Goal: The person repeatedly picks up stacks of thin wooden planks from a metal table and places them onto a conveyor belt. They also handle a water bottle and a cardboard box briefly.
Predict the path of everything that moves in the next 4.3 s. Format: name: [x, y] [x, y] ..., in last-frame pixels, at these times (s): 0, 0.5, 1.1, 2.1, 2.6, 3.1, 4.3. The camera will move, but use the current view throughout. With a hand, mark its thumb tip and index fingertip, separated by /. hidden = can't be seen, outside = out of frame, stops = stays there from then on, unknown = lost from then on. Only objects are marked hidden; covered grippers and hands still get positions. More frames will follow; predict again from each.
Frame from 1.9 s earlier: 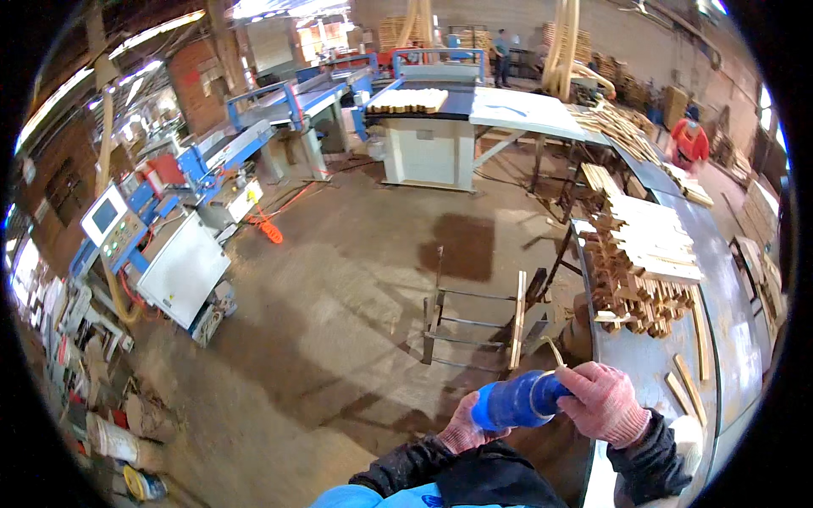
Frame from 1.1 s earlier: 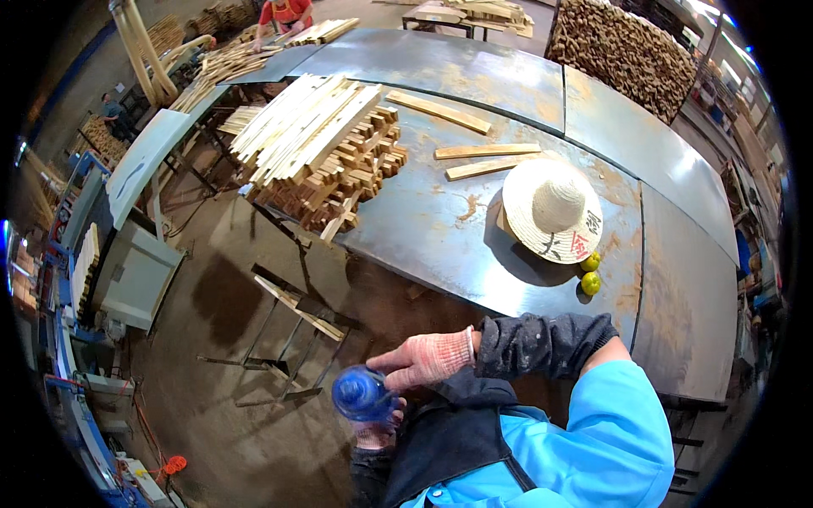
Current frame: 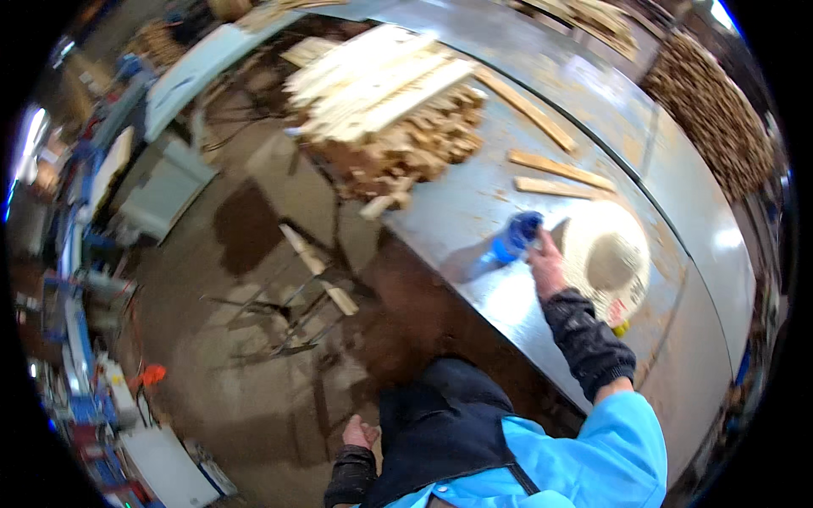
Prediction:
left hand: [356, 416]/[364, 421] [284, 431]/[291, 426] [115, 479]/[116, 477] [51, 344]/[51, 340] [41, 281]/[42, 279] [45, 240]/[47, 238] [62, 209]/[63, 210]
right hand: [528, 250]/[538, 228] [473, 322]/[483, 310] [275, 398]/[278, 391] [192, 336]/[193, 333] [140, 284]/[142, 284] [117, 249]/[122, 246] [85, 215]/[89, 220]

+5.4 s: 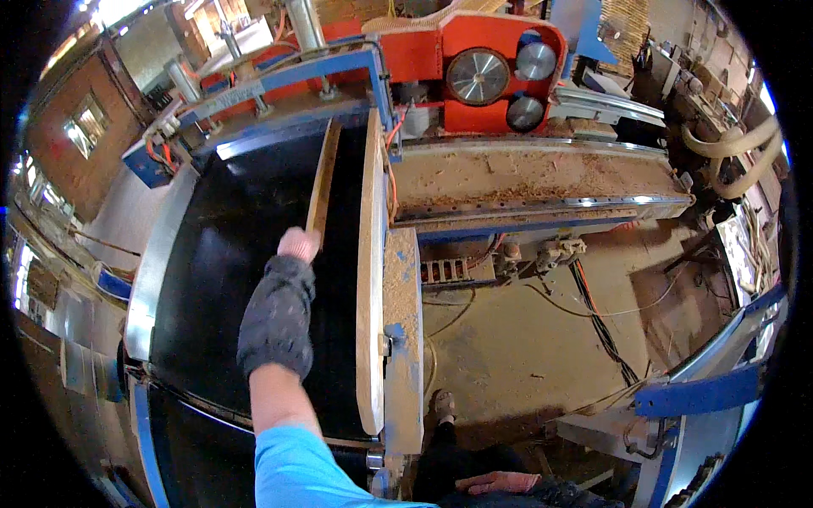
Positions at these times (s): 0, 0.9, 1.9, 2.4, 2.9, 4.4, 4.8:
left hand: [314, 235]/[309, 243] outside unknown

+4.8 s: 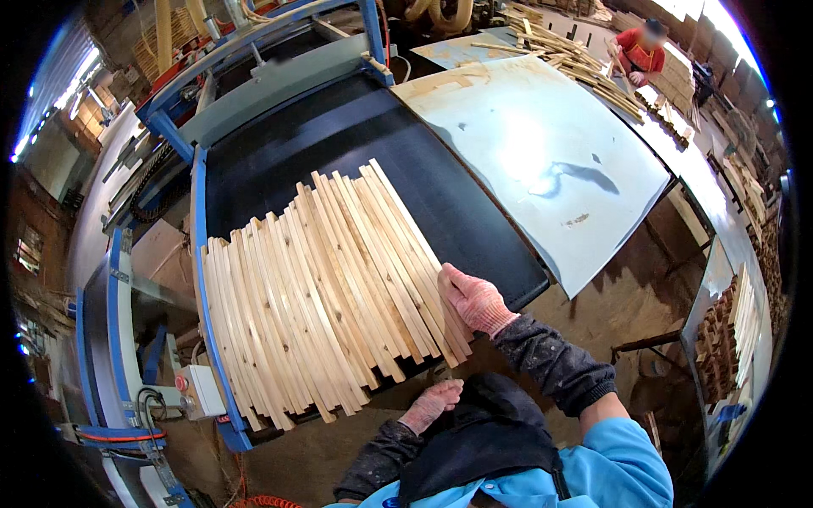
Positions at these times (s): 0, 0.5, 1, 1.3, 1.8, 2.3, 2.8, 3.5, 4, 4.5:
single brown wooden plank: [420, 251] [450, 256] hidden hidden hidden hidden hidden hidden hidden hidden
left hand: [458, 392]/[463, 384] [487, 372]/[488, 373] [626, 313]/[621, 316] [647, 283]/[643, 286] [684, 227]/[679, 231] [689, 214]/[686, 219] [682, 195]/[677, 199] [664, 153]/[660, 156] [639, 127]/[630, 121] [642, 125]/[637, 120]
right hand: [445, 289]/[446, 270] [529, 319]/[520, 295] [662, 322]/[654, 321] [672, 302]/[662, 301] [694, 239]/[689, 242] [698, 214]/[694, 217] [694, 214]/[690, 217] [684, 179]/[680, 184] [678, 150]/[677, 154] [672, 139]/[672, 144]

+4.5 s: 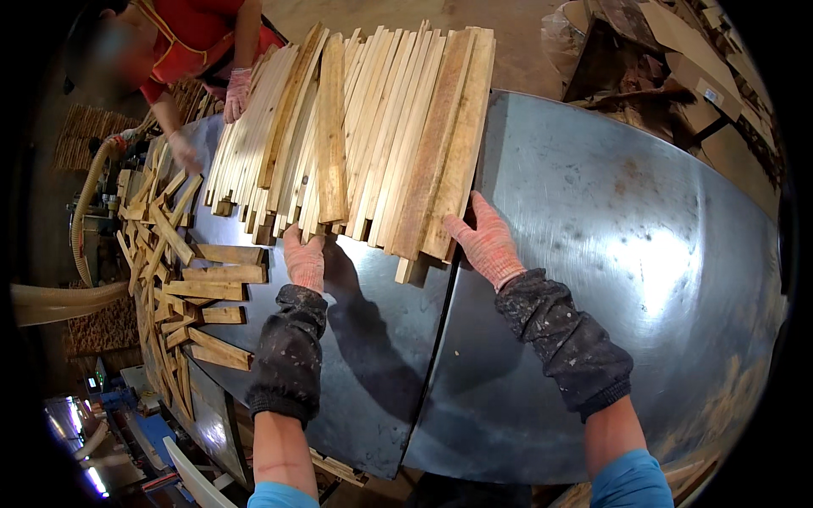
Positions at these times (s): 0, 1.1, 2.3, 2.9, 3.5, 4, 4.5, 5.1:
bundle of thin wooden planks: [396, 142] [453, 232] [507, 432] [506, 440] [505, 427] [497, 421] stops
small bunch of darker wooden planks: hidden hidden [542, 452] [538, 471] [532, 476] [535, 480] outside [305, 469]
left hand: [320, 234]/[305, 225] [417, 301]/[384, 274] [487, 490]/[484, 476] [493, 504]/[494, 489] [496, 507]/[498, 492] outside/[508, 492] outside/[364, 498] [321, 461]/[318, 458]
right hand: [447, 218]/[476, 193] [522, 296]/[548, 275] [511, 467]/[529, 450] [503, 481]/[511, 468] [519, 480]/[516, 459] [504, 487]/[523, 466] outside/[386, 506] outside/[435, 493]

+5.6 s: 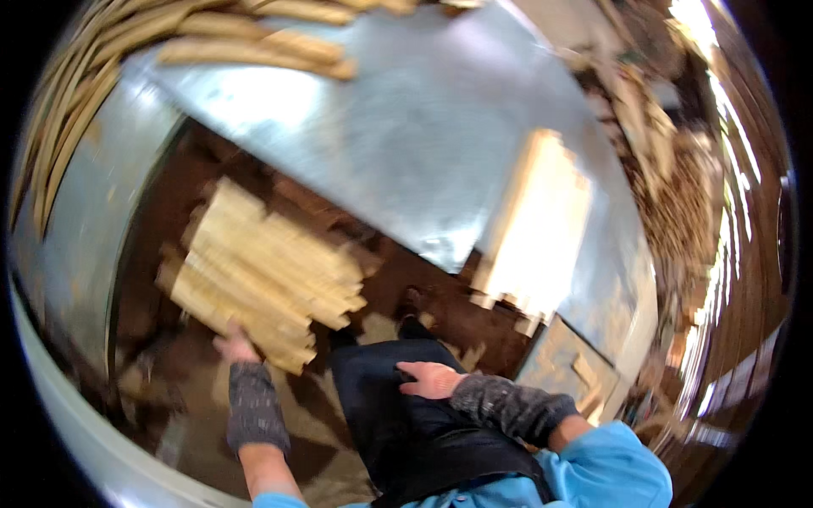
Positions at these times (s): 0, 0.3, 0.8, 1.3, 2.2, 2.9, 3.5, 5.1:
bundle of thin wooden planks: [536, 229] [536, 229] [536, 229] [539, 217] [559, 209] [553, 262] [462, 250] [463, 233]
left hand: [237, 318]/[230, 324] [304, 291]/[285, 274] [481, 207]/[460, 178] [507, 202]/[480, 174] [538, 203]/[516, 178] [513, 267]/[493, 236] [426, 261]/[400, 240] [418, 207]/[413, 203]
right hand: [403, 388]/[401, 364] [436, 367]/[431, 340] [566, 267]/[570, 261] [560, 246]/[558, 241] [580, 230]/[568, 221] [583, 261]/[575, 241] [491, 226]/[489, 207] [402, 260]/[433, 222]

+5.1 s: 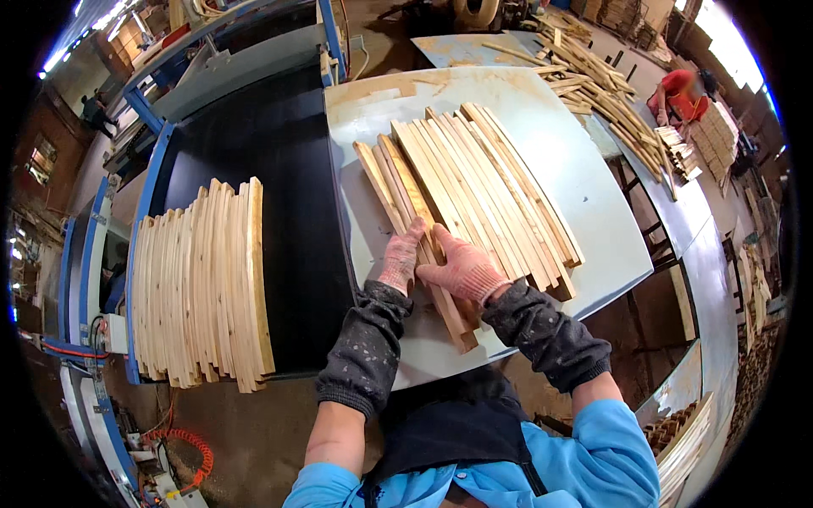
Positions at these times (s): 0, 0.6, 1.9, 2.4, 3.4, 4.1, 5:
bundle of thin wooden planks: [470, 210] [479, 210] [298, 251] [299, 247] [300, 240] [289, 241] [285, 240]
single thin wooden plank: hidden [561, 149] [413, 204] [454, 213] stops
small bunch of pale wooden planks: hidden hidden [373, 229] [374, 225] [411, 203] stops
reddish thin wooden plank: hidden hidden hidden hidden [348, 250] [350, 244] [371, 230]
left hand: [419, 218]/[427, 228] [453, 227]/[414, 210] [350, 282]/[330, 246] unknown
right hand: [423, 270]/[445, 226] [571, 218]/[578, 197] [425, 249]/[439, 234] [389, 235]/[415, 195] [349, 221]/[366, 200] [345, 224]/[354, 225] [374, 236]/[380, 209]

